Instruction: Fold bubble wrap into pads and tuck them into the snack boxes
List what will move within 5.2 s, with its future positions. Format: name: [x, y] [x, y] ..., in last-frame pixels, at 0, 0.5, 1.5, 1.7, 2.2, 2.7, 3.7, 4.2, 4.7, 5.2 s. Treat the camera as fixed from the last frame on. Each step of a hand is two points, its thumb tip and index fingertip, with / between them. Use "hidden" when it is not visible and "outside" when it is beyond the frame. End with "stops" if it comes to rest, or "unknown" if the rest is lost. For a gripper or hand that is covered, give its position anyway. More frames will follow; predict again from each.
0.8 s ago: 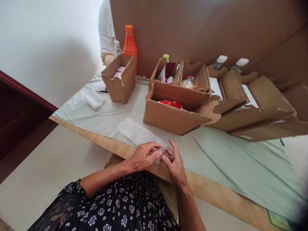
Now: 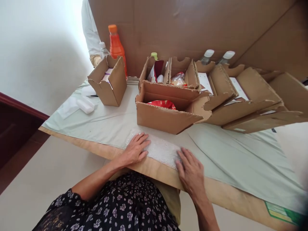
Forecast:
clear bubble wrap strip: [158, 149] [158, 149] [149, 161] [145, 149] [145, 147] [149, 148] [152, 157] [165, 139] [176, 124] [186, 111]
left hand: [145, 152]/[151, 142] [138, 142]/[140, 135] [152, 196]/[158, 173] [145, 165]/[151, 157] [142, 157]/[141, 142] [140, 151]/[142, 150] [152, 157]/[153, 154] [146, 115]/[155, 114] [148, 116]/[157, 112] [152, 121]/[146, 108]
right hand: [175, 159]/[174, 151] [178, 151]/[180, 145] [167, 173]/[163, 168] [169, 171]/[166, 162] [155, 163]/[150, 158] [154, 160]/[153, 153] [160, 161]/[156, 158] unknown

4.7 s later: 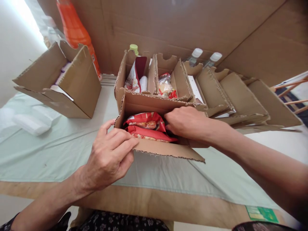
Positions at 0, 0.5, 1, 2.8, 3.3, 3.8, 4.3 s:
cardboard box of red snack bags: [156, 127] [156, 128] [259, 133] [115, 123] [96, 113] [99, 97] [97, 85]
clear bubble wrap strip: [166, 150] [177, 128] [177, 128] [177, 128] [177, 128] [177, 128] hidden
left hand: [129, 147]/[142, 144] [135, 147]/[126, 124] [142, 184]/[118, 129] unknown

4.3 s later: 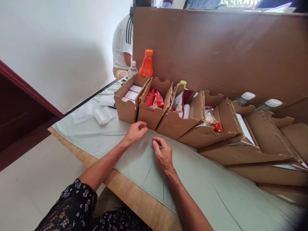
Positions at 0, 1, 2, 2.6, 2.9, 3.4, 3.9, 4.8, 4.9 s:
cardboard box of white and purple packs: [130, 98] [137, 156] [195, 156] stops
clear bubble wrap strip: [83, 114] [83, 114] [83, 114] [78, 113] [81, 109] [131, 159] [163, 184] [180, 195] [180, 195]
left hand: [146, 128]/[147, 127] [108, 162]/[100, 139] [101, 128]/[101, 123] [79, 112]/[78, 111] [80, 101]/[82, 102] [133, 183]/[138, 177] [134, 167]/[137, 164] [96, 117]/[95, 110] [102, 116]/[102, 109]
right hand: [153, 140]/[151, 138] [182, 170]/[176, 168] [199, 193]/[203, 182] [194, 193]/[195, 184] [193, 193]/[192, 185] [172, 201]/[174, 184] [192, 197]/[195, 182] [203, 207]/[209, 196] [203, 208]/[209, 197]

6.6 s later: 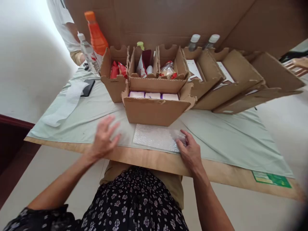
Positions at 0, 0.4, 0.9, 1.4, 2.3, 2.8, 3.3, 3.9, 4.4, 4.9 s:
cardboard box of white and purple packs: [156, 103] [156, 103] [156, 103] [156, 103] [156, 103] [156, 103] [156, 103] [156, 103] [156, 103] [179, 88]
clear bubble wrap strip: [158, 138] [164, 140] [163, 142] [159, 141] [156, 140] [185, 85] [156, 92] [157, 95] stops
left hand: [116, 131]/[116, 122] [152, 143]/[156, 137] [151, 146]/[153, 136] [142, 143]/[143, 133] [140, 138]/[140, 140] [122, 96]/[135, 89] [133, 84]/[137, 90] unknown
right hand: [176, 138]/[179, 130] [171, 136]/[169, 126] [179, 143]/[175, 136] [193, 151]/[189, 145] [173, 141]/[172, 141] [223, 101]/[256, 66] [182, 90]/[179, 91] [186, 87]/[184, 92] [191, 111]/[191, 98] [187, 110]/[185, 106]

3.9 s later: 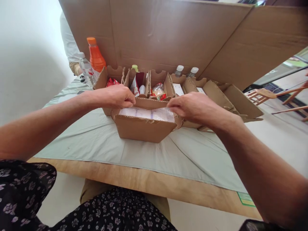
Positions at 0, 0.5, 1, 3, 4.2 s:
cardboard box of white and purple packs: [146, 122] [146, 122] [164, 112] hidden [87, 91]
right hand: [172, 109]/[171, 112] [176, 132]/[177, 119] [171, 133]/[171, 127] [103, 134]/[99, 130] [99, 140]/[99, 132]

